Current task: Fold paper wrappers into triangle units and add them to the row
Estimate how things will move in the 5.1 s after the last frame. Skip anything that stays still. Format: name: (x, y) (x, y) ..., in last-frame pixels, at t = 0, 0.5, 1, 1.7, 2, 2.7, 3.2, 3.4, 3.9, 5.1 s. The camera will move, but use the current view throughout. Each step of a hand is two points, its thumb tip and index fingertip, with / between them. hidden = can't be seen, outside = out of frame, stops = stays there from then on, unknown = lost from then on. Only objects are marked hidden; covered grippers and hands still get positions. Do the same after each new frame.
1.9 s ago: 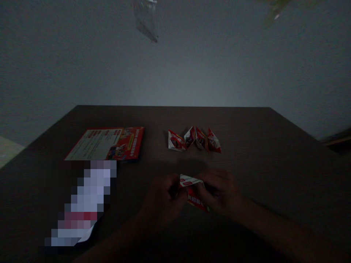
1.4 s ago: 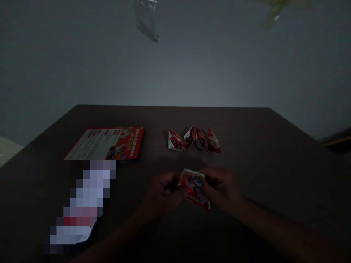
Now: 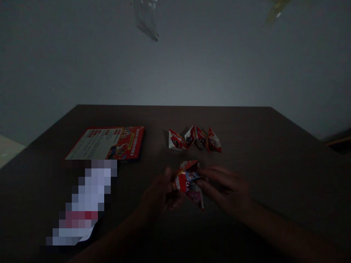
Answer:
red folded paper triangle unit: (190, 183) (192, 183) (196, 182) (197, 180) (194, 181) (194, 186) (193, 182) (189, 176) (179, 164) (192, 144)
left hand: (172, 168)/(186, 193) (185, 173)/(184, 192) (186, 181)/(194, 197) (196, 189)/(200, 193) (192, 184)/(194, 190) (193, 182)/(192, 196) (199, 194)/(197, 188) (195, 189)/(193, 182) (172, 165)/(175, 172) (180, 172)/(177, 163)
right hand: (199, 182)/(194, 174) (194, 191)/(190, 177) (194, 187)/(202, 185) (197, 189)/(196, 178) (195, 197)/(190, 180) (194, 197)/(190, 198) (195, 192)/(190, 192) (196, 191)/(190, 180) (193, 198)/(193, 187) (207, 169)/(202, 166)

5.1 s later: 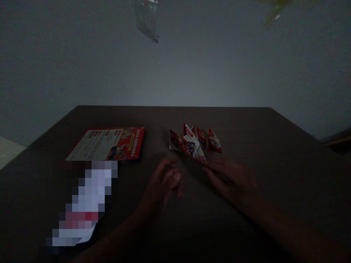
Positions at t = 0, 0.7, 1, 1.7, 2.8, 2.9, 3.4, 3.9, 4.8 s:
red folded paper triangle unit: (192, 145) (210, 136) stops
red and blue printed flyer: (106, 144) (106, 144) (106, 144) (106, 144) (106, 144) (106, 144) (105, 141) (115, 136) (207, 167)
left hand: (181, 173)/(178, 163) (183, 175)/(181, 166) (182, 175)/(181, 167) (186, 187)/(188, 188) (134, 154)/(130, 160) (133, 152)/(129, 159) (134, 152)/(128, 155) (133, 145)/(127, 147) (195, 210)/(202, 210)
right hand: (207, 170)/(202, 167) (218, 148)/(216, 144) (217, 149)/(216, 143) (196, 186)/(193, 183) (196, 188)/(192, 184) (196, 187)/(193, 184) (196, 189)/(192, 185) (196, 189)/(192, 186) (221, 194)/(191, 174)

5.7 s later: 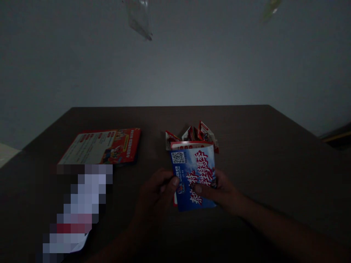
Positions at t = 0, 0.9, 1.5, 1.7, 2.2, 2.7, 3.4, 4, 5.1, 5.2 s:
red and blue printed flyer: (194, 176) (191, 178) (192, 180) (192, 180) (192, 180) (192, 180) (192, 180) (192, 181) (186, 181) (184, 180)
left hand: (177, 180)/(180, 183) (177, 181)/(178, 195) (177, 183)/(177, 199) (177, 183)/(175, 201) (177, 185)/(177, 193) (176, 183)/(177, 194) (176, 183)/(177, 193) (181, 188)/(183, 194) (175, 182)/(175, 185) (174, 181)/(175, 182)
right hand: (195, 189)/(191, 177) (194, 182)/(193, 173) (193, 183)/(192, 176) (193, 183)/(192, 176) (193, 184)/(191, 176) (194, 183)/(191, 177) (192, 183)/(192, 177) (192, 186)/(191, 181) (196, 179)/(196, 179) (197, 180)/(197, 178)

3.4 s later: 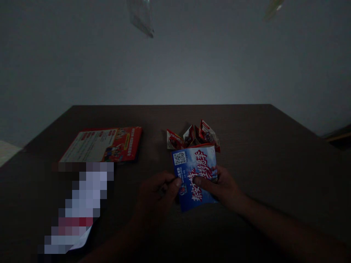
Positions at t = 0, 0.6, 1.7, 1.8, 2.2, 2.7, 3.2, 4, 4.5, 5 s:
red and blue printed flyer: (195, 178) (195, 178) (189, 178) (187, 177) (185, 178) (184, 179) (185, 178) (186, 177) (184, 181) (187, 184)
left hand: (178, 181)/(180, 191) (183, 185)/(185, 192) (177, 180)/(177, 183) (176, 178)/(177, 179) (173, 177)/(174, 178) (171, 176)/(173, 177) (174, 177)/(174, 178) (175, 177)/(173, 181) (181, 181)/(181, 185) (184, 183)/(184, 185)
right hand: (194, 181)/(194, 175) (195, 183)/(193, 178) (199, 177)/(198, 177) (200, 177)/(199, 176) (200, 177)/(200, 178) (199, 176)/(200, 178) (200, 176)/(201, 177) (201, 175)/(203, 177) (200, 180)/(200, 181) (203, 171)/(203, 176)

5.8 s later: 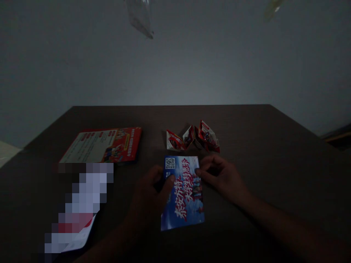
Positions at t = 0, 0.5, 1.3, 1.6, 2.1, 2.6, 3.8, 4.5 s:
left hand: (175, 177)/(171, 183) (172, 179)/(165, 188) (179, 187)/(184, 185) (180, 188)/(184, 185) (180, 188)/(183, 186) (180, 187)/(183, 186) (177, 185)/(180, 184) (179, 183)/(182, 181)
right hand: (197, 172)/(201, 167) (197, 185)/(198, 183) (198, 191)/(194, 187) (200, 193)/(195, 187) (200, 201)/(194, 187) (202, 215)/(192, 187) (201, 215)/(194, 200) (197, 204)/(190, 200)

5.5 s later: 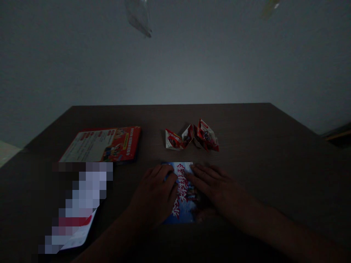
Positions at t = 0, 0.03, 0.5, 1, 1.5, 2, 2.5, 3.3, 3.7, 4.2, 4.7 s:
red and blue printed flyer: (182, 192) (182, 192) (184, 192) (185, 190) (181, 192) (176, 174) (178, 174) (187, 187) (184, 187) (186, 193) (183, 190)
left hand: (176, 184)/(179, 182) (176, 185)/(179, 182) (180, 196)/(182, 184) (188, 224)/(193, 195) (186, 236)/(192, 195) (181, 205)/(185, 208) (171, 198)/(178, 183) (167, 176)/(170, 176) (166, 175)/(167, 177) (171, 186)/(176, 180) (169, 184)/(174, 177)
right hand: (196, 222)/(185, 174) (197, 224)/(186, 174) (204, 235)/(185, 169) (203, 229)/(184, 170) (199, 222)/(181, 176) (193, 207)/(182, 181) (199, 187)/(189, 183) (202, 176)/(202, 179) (196, 180)/(192, 167) (195, 185)/(192, 184) (193, 182)/(187, 173)

